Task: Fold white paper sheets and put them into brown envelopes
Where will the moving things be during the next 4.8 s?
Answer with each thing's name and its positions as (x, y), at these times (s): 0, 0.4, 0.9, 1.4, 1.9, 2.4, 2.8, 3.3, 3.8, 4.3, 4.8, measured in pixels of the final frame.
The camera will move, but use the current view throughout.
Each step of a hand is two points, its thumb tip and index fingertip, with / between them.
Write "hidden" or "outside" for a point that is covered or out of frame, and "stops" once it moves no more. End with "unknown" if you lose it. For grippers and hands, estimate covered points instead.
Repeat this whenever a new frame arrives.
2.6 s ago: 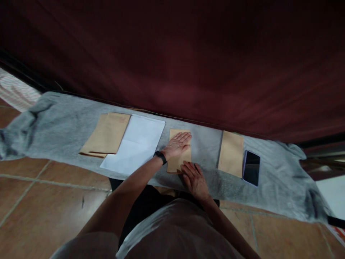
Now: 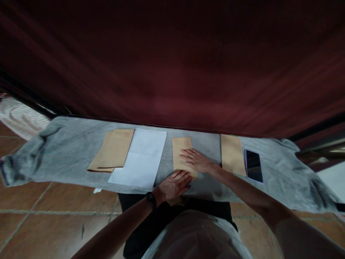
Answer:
left hand: (188, 190)/(193, 180) (187, 187)/(192, 178) (184, 183)/(191, 179) (181, 183)/(188, 178) (182, 181)/(188, 177) (182, 180)/(186, 176) (181, 177)/(185, 172) (181, 183)/(187, 174) (185, 188)/(186, 174) stops
right hand: (187, 163)/(180, 157) (180, 150)/(176, 143) (182, 170)/(175, 163) (188, 151)/(184, 143) (191, 172)/(187, 161) (194, 178)/(189, 173) (192, 174)/(189, 172) (186, 191)/(183, 179) (193, 189)/(190, 176) (195, 188)/(192, 176) (191, 188)/(188, 176)

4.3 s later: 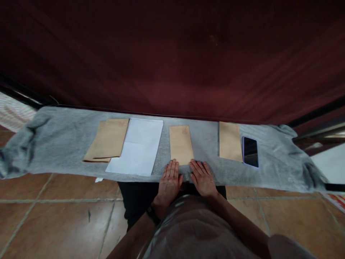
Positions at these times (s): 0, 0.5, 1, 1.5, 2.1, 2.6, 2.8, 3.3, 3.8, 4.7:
left hand: (180, 176)/(179, 163) (180, 175)/(181, 164) (189, 160)/(188, 149) (191, 138)/(189, 129) (190, 161)/(191, 151) (183, 174)/(181, 160) (183, 175)/(183, 161) (179, 175)/(178, 161) (186, 177)/(184, 163) (180, 160)/(175, 151)
right hand: (192, 175)/(189, 164) (188, 175)/(186, 164) (191, 174)/(188, 164) (191, 173)/(188, 162) (190, 174)/(188, 164) (189, 174)/(186, 163) (185, 175)/(181, 163) (193, 173)/(191, 162) (193, 174)/(191, 163) (189, 167)/(188, 158)

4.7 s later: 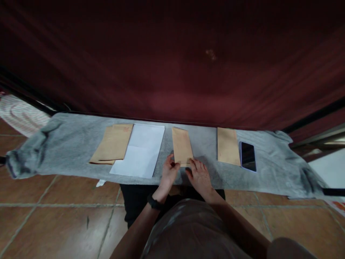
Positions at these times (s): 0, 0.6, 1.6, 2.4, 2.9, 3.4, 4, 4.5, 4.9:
brown envelope: (183, 147) (191, 148) (185, 149) stops
left hand: (180, 163)/(176, 154) (189, 164)/(185, 157) (193, 150)/(192, 141) (194, 152)/(195, 144) (194, 170)/(196, 160) (191, 183)/(193, 169) (181, 173)/(188, 167) (179, 172)/(185, 169) (179, 174)/(185, 169)
right hand: (189, 170)/(188, 161) (193, 164)/(192, 167) (193, 177)/(188, 169) (192, 178)/(187, 169) (194, 177)/(188, 171) (194, 167)/(189, 160) (191, 143)/(189, 137) (189, 156)/(185, 149) (187, 143)/(185, 137)

